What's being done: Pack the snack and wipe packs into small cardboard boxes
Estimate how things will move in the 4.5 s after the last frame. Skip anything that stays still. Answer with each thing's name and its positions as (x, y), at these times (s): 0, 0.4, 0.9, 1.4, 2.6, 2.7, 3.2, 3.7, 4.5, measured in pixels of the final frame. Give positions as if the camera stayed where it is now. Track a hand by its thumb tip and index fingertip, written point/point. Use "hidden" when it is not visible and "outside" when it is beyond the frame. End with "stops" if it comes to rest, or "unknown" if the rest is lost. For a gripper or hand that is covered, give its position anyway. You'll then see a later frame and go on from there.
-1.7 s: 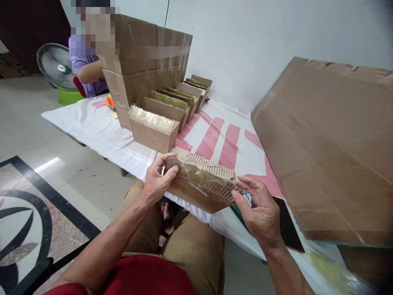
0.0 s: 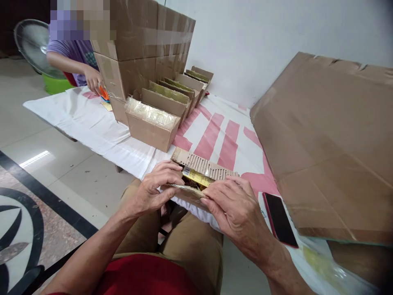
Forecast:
small cardboard box with torn corrugated flap: (198, 182) (201, 182) (210, 184) (202, 182) (205, 188) (209, 190) (188, 167) stops
yellow snack box: (198, 176) (198, 176) (198, 176) (199, 176) (208, 173) (218, 170) (250, 183) (261, 250) outside
left hand: (181, 188)/(185, 189) (177, 181)/(185, 178) (171, 191)/(182, 191) (170, 192)/(180, 194) (170, 192)/(178, 193) (170, 192)/(179, 192) (189, 186)/(189, 150) (193, 226)/(193, 165) (168, 254)/(188, 189)
right hand: (208, 194)/(204, 198) (212, 192)/(211, 187) (226, 190)/(215, 194) (215, 184)/(207, 185) (216, 176)/(218, 165) (226, 171)/(228, 159) (270, 187)/(262, 158) unknown

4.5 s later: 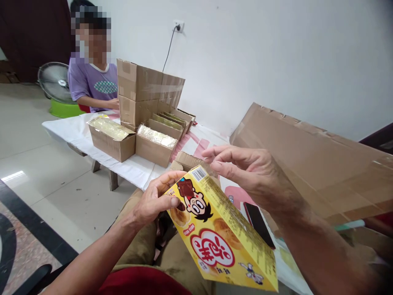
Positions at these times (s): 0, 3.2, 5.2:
small cardboard box with torn corrugated flap: (187, 162) (179, 175) (194, 189)
yellow snack box: (218, 229) (149, 157) hidden
left hand: (179, 202)/(186, 177) (135, 160)/(135, 150) unknown
right hand: (209, 162)/(211, 174) (171, 159)/(167, 157) (220, 198)/(215, 191)

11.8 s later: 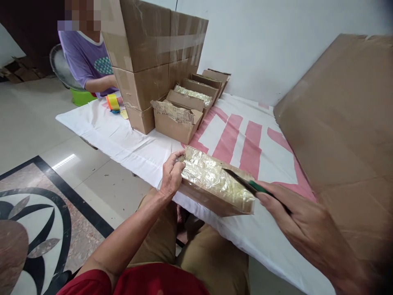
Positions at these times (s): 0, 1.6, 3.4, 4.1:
green utility knife: (255, 187) (239, 178) (313, 204) (276, 235)
left hand: (183, 164)/(186, 152) (181, 165)/(185, 153) (184, 164)/(183, 149) (186, 174)/(175, 174)
right hand: (261, 193)/(248, 185) (240, 182)/(256, 189) (311, 212)/(301, 205) (281, 205)/(272, 196)

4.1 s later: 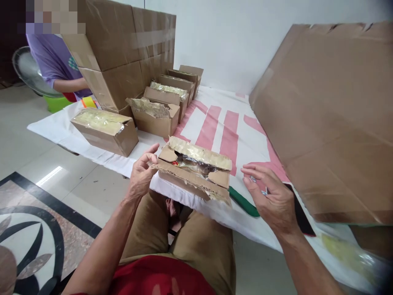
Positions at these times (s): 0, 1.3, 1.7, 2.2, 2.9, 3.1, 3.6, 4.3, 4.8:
small taped cardboard box: (194, 170) (199, 173) (196, 168) (197, 173) (193, 173) (194, 174) (195, 172) (206, 173) (206, 173)
red and clear rice cracker bag: (187, 164) (187, 164) (187, 164) (187, 164) (194, 164) (193, 167) (192, 164) (215, 123) (174, 153)
left hand: (163, 163)/(155, 165) (132, 142)/(130, 136) (139, 139)/(141, 134) (176, 169)/(177, 169) (169, 171)/(160, 151) (169, 170)/(160, 150) (171, 168)/(163, 150) (192, 183)/(176, 146) (146, 175)/(162, 144)
right hand: (245, 176)/(239, 170) (207, 154)/(207, 152) (208, 153)/(205, 150) (203, 174)/(199, 162) (213, 160)/(211, 158) (208, 158)/(206, 155) (206, 160)/(199, 158) (234, 127)/(234, 127) (244, 148)/(252, 111)

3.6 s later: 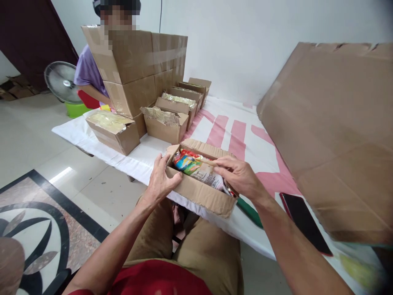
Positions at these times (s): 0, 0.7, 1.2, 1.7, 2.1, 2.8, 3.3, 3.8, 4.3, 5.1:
small taped cardboard box: (201, 179) (213, 179) stops
red and clear rice cracker bag: (200, 170) (224, 133) (187, 157) (210, 171) (218, 160) (216, 128) (149, 107) (159, 130) (159, 137) (158, 137)
small taped cardboard box: (113, 132) (113, 132) (113, 132) (113, 132) (113, 132) (113, 132) (113, 132) (113, 132) (113, 132) (103, 127)
left hand: (178, 174)/(171, 155) (200, 188)/(186, 152) (161, 176)/(174, 149) (169, 158)/(175, 151) (164, 141)/(172, 134) (155, 136)/(153, 126) (136, 128)/(135, 131) (153, 138)/(149, 142) (157, 146)/(152, 142) (115, 134)/(118, 126)
right hand: (213, 167)/(206, 165) (241, 137)/(241, 137) (250, 156)/(256, 124) (251, 148)/(247, 146) (274, 138)/(265, 137) (243, 157)/(244, 143) (163, 125)/(173, 115) (171, 128)/(177, 124) (176, 133)/(177, 133) (248, 150)/(245, 147)

